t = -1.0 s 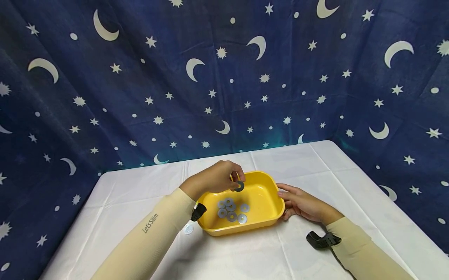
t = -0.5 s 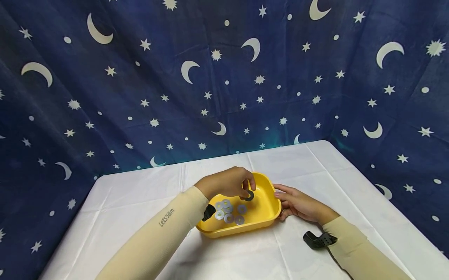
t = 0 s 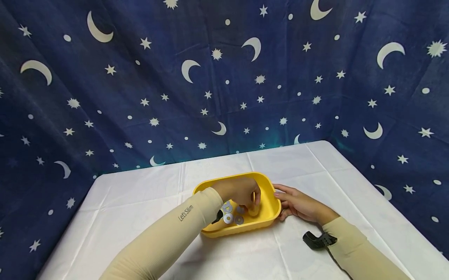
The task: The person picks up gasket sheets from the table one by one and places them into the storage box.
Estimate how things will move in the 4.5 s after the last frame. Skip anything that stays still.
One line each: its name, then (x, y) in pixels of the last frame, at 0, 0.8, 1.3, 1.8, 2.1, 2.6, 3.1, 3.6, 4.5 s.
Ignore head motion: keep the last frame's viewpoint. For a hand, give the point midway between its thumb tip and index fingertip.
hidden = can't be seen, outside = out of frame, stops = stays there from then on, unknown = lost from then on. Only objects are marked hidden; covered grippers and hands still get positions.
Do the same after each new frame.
left hand: (256, 210) (254, 212) (252, 204) (239, 194) (224, 198) (197, 201) (189, 208) (185, 224) (184, 232)

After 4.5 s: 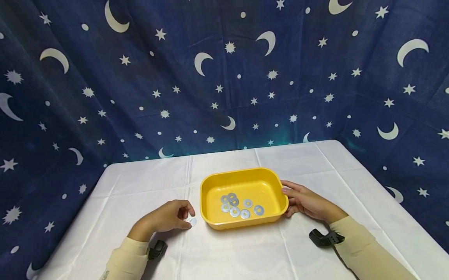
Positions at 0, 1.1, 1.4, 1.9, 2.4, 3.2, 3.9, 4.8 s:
round silver metal washer: (191, 222) (191, 222) (191, 221) (191, 217) (187, 207) (208, 197) (224, 208) (220, 217)
left hand: (192, 223) (192, 224) (193, 223) (190, 217) (187, 205) (209, 197) (224, 207) (223, 215)

